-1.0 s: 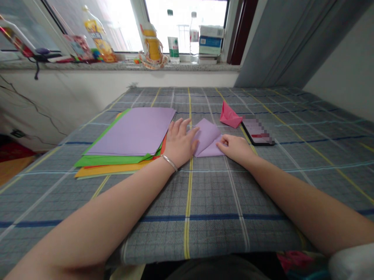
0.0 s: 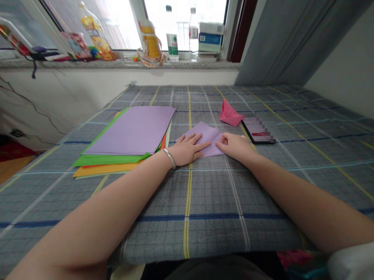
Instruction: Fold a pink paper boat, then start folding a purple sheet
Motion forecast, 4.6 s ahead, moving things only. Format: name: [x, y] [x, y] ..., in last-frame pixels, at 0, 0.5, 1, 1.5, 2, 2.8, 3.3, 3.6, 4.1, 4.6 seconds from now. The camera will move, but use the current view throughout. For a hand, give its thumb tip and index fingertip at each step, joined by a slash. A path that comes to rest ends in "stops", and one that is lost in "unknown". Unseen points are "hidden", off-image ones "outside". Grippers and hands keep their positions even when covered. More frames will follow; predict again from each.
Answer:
left hand: [202, 154]/[210, 143] [202, 146]/[205, 140] [206, 150]/[212, 143] [208, 150]/[214, 143] [211, 151]/[214, 144] [206, 156]/[212, 143] [200, 157]/[208, 140] [198, 157]/[205, 139] [198, 157]/[206, 139] [201, 158]/[210, 148]
right hand: [217, 143]/[222, 145] [217, 144]/[223, 146] [217, 144]/[223, 146] [218, 143]/[220, 142] [211, 152]/[216, 145] [218, 155]/[227, 142] [227, 155]/[238, 147] [231, 156]/[244, 151] [236, 156]/[247, 151] [224, 156]/[225, 148]

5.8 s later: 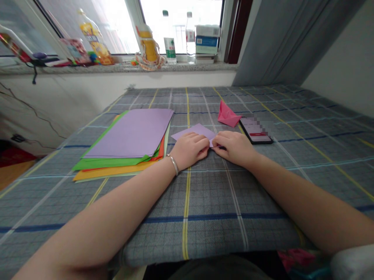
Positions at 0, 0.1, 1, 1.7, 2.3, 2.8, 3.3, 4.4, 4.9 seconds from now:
left hand: [207, 148]/[206, 148] [209, 148]/[207, 149] [200, 139]/[200, 140] [203, 144]/[204, 144] [202, 140]/[201, 142] [197, 138]/[197, 141] [196, 141]/[197, 140] [198, 143]/[200, 140] [195, 141]/[207, 139]
right hand: [214, 147]/[214, 147] [212, 148]/[214, 149] [227, 136]/[231, 139] [213, 145]/[219, 144] [216, 143]/[219, 145] [227, 139]/[231, 139] [228, 139]/[232, 139] [211, 153]/[218, 150] [221, 146]/[223, 119]

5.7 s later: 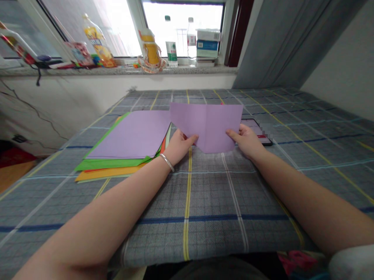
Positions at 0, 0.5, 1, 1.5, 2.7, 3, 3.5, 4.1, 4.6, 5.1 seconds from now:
folded purple paper sheet: [206, 128] [209, 143] [206, 148] [211, 149] [210, 149] [210, 149] [212, 148] [210, 147] stops
left hand: [199, 135]/[196, 128] [190, 139]/[174, 118] [190, 142]/[181, 120] [209, 158]/[209, 143] [206, 156]/[207, 142] [205, 160]/[206, 146] [207, 158]/[211, 145] [203, 167]/[208, 143] [201, 158]/[208, 145] [205, 160]/[205, 142]
right hand: [226, 130]/[225, 127] [222, 142]/[221, 141] [223, 150]/[225, 131] [226, 150]/[222, 143] [237, 155]/[221, 150] [236, 154]/[222, 152] [226, 149]/[222, 153] [217, 144]/[218, 146] [217, 145]/[221, 149] [214, 144]/[217, 147]

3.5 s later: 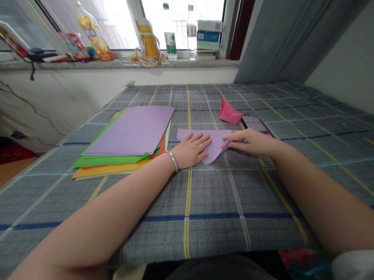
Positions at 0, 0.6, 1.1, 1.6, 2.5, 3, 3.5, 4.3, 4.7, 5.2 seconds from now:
left hand: [208, 155]/[211, 141] [204, 164]/[209, 139] [202, 154]/[209, 142] [206, 156]/[206, 138] [206, 153]/[206, 138] [209, 152]/[210, 138] [208, 152]/[213, 141] [213, 156]/[213, 140] [212, 158]/[212, 139] [208, 159]/[212, 139]
right hand: [228, 146]/[223, 150] [219, 140]/[219, 143] [219, 141]/[222, 145] [216, 141]/[218, 144] [216, 142]/[219, 141] [216, 142]/[219, 141] [216, 141]/[220, 141] [213, 153]/[220, 141] [216, 152]/[225, 136] [223, 151]/[233, 139]

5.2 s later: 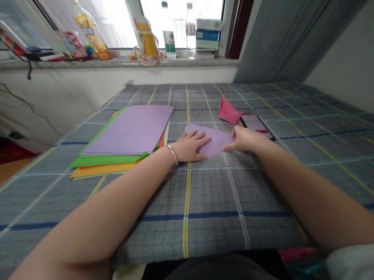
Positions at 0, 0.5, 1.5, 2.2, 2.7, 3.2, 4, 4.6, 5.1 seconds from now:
folded purple paper sheet: [213, 140] [213, 140] [211, 140] [212, 139] [210, 134] [211, 134] [205, 127] [204, 113] [215, 128]
left hand: [207, 158]/[211, 138] [204, 159]/[209, 137] [201, 160]/[201, 135] [204, 160]/[209, 151] [213, 144]/[207, 143] [210, 140]/[206, 141] [191, 122]/[190, 126] [186, 119]/[184, 123] [212, 140]/[211, 140]
right hand: [222, 150]/[232, 138] [228, 147]/[240, 147] [237, 146]/[246, 150] [219, 153]/[216, 150] [214, 142]/[214, 143] [215, 141]/[216, 143] [230, 133]/[231, 133] [232, 127]/[235, 119] [217, 135]/[215, 135]

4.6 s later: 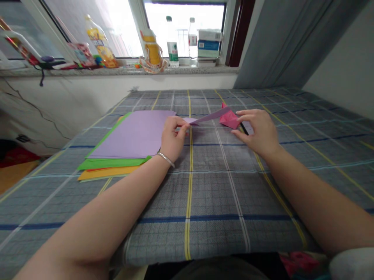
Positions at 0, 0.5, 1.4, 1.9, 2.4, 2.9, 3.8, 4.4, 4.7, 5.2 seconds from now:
folded purple paper sheet: [205, 119] [215, 133] [218, 130] [216, 132] [214, 133] [211, 138] [212, 161] [213, 149] [213, 151] [208, 151]
left hand: [188, 124]/[186, 128] [213, 144]/[211, 145] [211, 147]/[206, 143] [212, 148]/[205, 147] [200, 139]/[203, 140] [191, 141]/[192, 140] [196, 142]/[206, 139] [204, 146]/[207, 140] [206, 149]/[210, 142] [204, 150]/[205, 139]
right hand: [232, 132]/[234, 124] [217, 139]/[216, 139] [221, 139]/[222, 139] [218, 141]/[219, 141] [225, 138]/[221, 136] [220, 153]/[220, 151] [219, 143]/[220, 145] [224, 139]/[221, 140] [222, 141]/[220, 139] [211, 160]/[206, 142]

